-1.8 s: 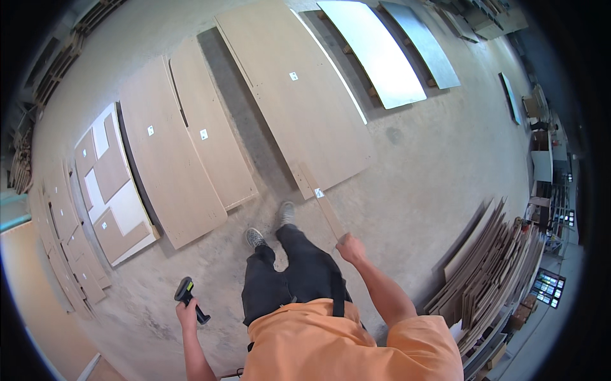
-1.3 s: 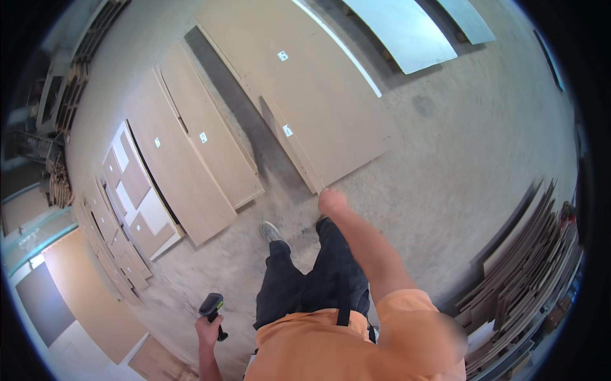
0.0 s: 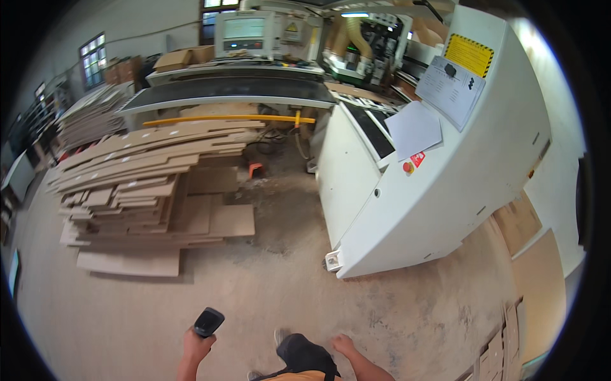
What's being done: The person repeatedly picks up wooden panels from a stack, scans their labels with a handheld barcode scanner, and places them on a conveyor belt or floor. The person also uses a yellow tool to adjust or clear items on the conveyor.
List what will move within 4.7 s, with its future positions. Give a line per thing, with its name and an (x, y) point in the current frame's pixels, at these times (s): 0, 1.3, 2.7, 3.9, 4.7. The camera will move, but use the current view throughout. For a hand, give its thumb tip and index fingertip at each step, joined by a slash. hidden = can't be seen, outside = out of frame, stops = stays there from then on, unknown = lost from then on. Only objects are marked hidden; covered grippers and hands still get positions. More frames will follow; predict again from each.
black handheld barcode scanner: (208, 323) (297, 132) (222, 136) (201, 126) (207, 123)
long narrow wooden strip: (158, 139) (158, 139) (178, 157) (207, 129) (207, 128)
left hand: (211, 339)/(205, 336) (295, 136)/(294, 133) (229, 132)/(228, 138) (204, 127)/(201, 130) (212, 124)/(208, 127)
right hand: (329, 342)/(331, 344) (331, 221)/(332, 226) (247, 134)/(243, 126) (322, 120)/(320, 115) (321, 119)/(319, 114)

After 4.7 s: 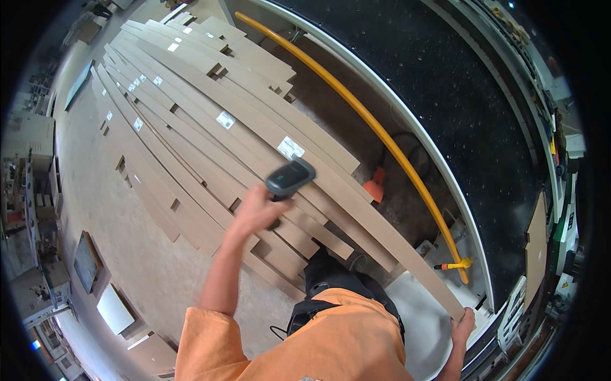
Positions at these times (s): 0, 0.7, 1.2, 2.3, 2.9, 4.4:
black handheld barcode scanner: (288, 180) (381, 168) (433, 238) (435, 169) (446, 165) (440, 166)
long narrow wooden strip: (302, 158) (436, 180) (546, 219) (540, 155) (560, 155) (539, 189)
yellow air blow gun: (458, 265) (458, 265) (458, 265) (463, 328) (466, 294) (462, 302)
left hand: (290, 202)/(283, 193) (395, 186)/(386, 185) (439, 251)/(433, 239) (442, 180)/(434, 183) (453, 179)/(447, 177) (448, 180)/(440, 178)
right hand: (454, 319)/(464, 312) (449, 321)/(456, 318) (435, 284)/(443, 271) (467, 327)/(464, 320) (475, 310)/(453, 298) (469, 314)/(456, 310)

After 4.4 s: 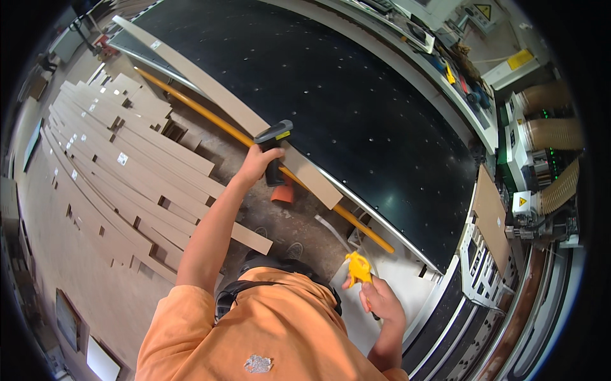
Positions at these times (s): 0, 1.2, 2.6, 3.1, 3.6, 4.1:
black handheld barcode scanner: (273, 140) (253, 135) (275, 132) (275, 132) (273, 132) (261, 128)
long narrow wooden strip: (216, 92) (220, 96) (208, 74) (207, 76) (208, 76) (218, 82)
yellow air blow gun: (359, 270) (427, 299) (366, 238) (343, 246) (331, 248) (344, 243)
left hand: (283, 150)/(281, 151) (261, 139)/(261, 143) (283, 141)/(281, 145) (283, 140)/(281, 145) (283, 140)/(281, 144) (270, 133)/(269, 138)
right hand: (365, 281)/(351, 280) (424, 297)/(414, 293) (376, 246)/(350, 247) (348, 254)/(329, 257) (336, 257)/(322, 263) (344, 251)/(328, 262)

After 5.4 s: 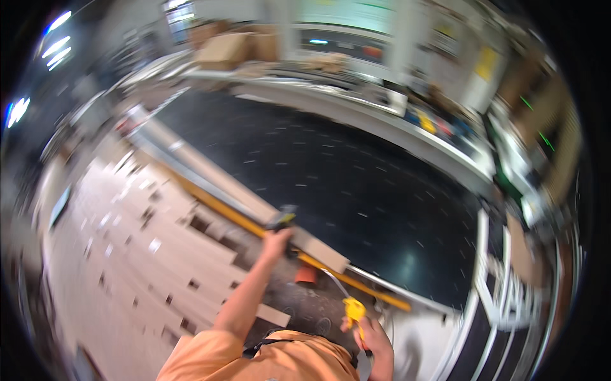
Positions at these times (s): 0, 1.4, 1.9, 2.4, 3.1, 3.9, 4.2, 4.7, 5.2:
black handheld barcode scanner: (283, 222) (300, 218) (298, 218) (294, 215) (282, 217) (291, 218) (298, 219) stops
long narrow wooden strip: (218, 178) (206, 171) (210, 174) (222, 183) (245, 196) (224, 181) (215, 175) (212, 171) (212, 171)
yellow air blow gun: (354, 311) (351, 323) (369, 322) (366, 330) (358, 347) (358, 342) (357, 337) hidden hidden
left hand: (290, 230)/(289, 229) (306, 230)/(305, 231) (306, 227)/(305, 226) (303, 223)/(299, 224) (291, 220)/(291, 223) (298, 227)/(296, 228) (305, 230)/(305, 232) stops
right hand: (361, 315)/(345, 324) (357, 322)/(367, 339) (373, 322)/(372, 337) (371, 330)/(371, 340) (358, 349)/(365, 355) (355, 336)/(359, 348) (355, 330)/(356, 342) (342, 314)/(340, 323) (337, 312)/(336, 321)

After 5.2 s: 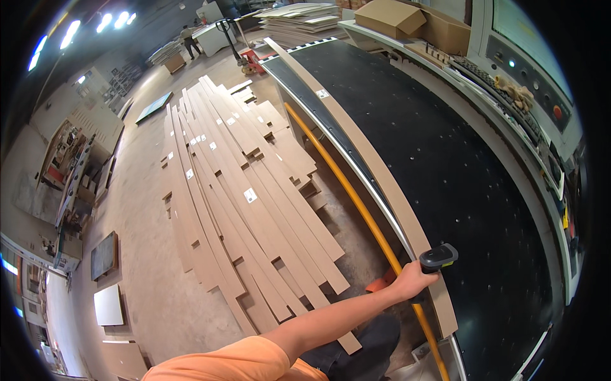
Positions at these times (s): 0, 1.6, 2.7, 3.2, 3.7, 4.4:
black handheld barcode scanner: (437, 259) (437, 258) (435, 258) (434, 258) (433, 257) (418, 250)
long narrow wooden strip: (364, 146) (365, 147) (365, 145) (366, 148) (367, 150) (393, 183)
left hand: (437, 275)/(432, 271) (437, 274)/(431, 270) (436, 274)/(430, 271) (436, 274)/(429, 271) (434, 274)/(429, 269) (423, 263)/(419, 261)
right hand: (389, 346)/(382, 353) (391, 341)/(386, 347) (390, 342)/(387, 347) (389, 344)/(387, 348) (388, 347)/(386, 351) (482, 372)/(473, 373)

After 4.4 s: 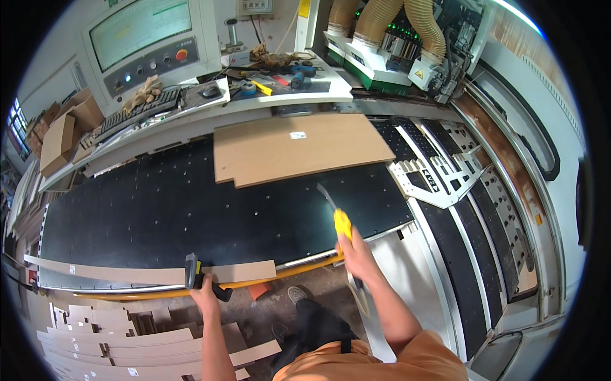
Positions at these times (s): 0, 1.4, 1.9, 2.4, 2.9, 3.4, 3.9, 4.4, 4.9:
black handheld barcode scanner: (196, 274) (192, 277) (192, 281) (190, 290) (192, 278) (209, 312) (183, 335) (171, 302) (165, 300)
long narrow wooden strip: (134, 276) (133, 276) (133, 277) (143, 275) (151, 263) (178, 194) (194, 183) (197, 161) (214, 134)
yellow air blow gun: (342, 224) (339, 181) (372, 258) (334, 258) hidden hidden hidden hidden hidden
wide notched wooden panel: (298, 148) (298, 148) (298, 148) (298, 148) (282, 153) (263, 214) (243, 249) (238, 218) (240, 227)
left hand: (208, 274)/(207, 275) (205, 278)/(200, 276) (203, 282)/(200, 282) (199, 287)/(199, 291) (204, 275)/(204, 276) (219, 310)/(225, 309) (192, 331)/(195, 332) (178, 298)/(182, 302) (175, 298)/(179, 301)
right hand: (339, 236)/(341, 242) (335, 185)/(341, 194) (376, 252)/(372, 251) (275, 201)/(273, 193) (254, 202)/(253, 188) (300, 171)/(292, 159) (236, 182)/(238, 167) (227, 159)/(230, 146) (238, 137)/(242, 126)

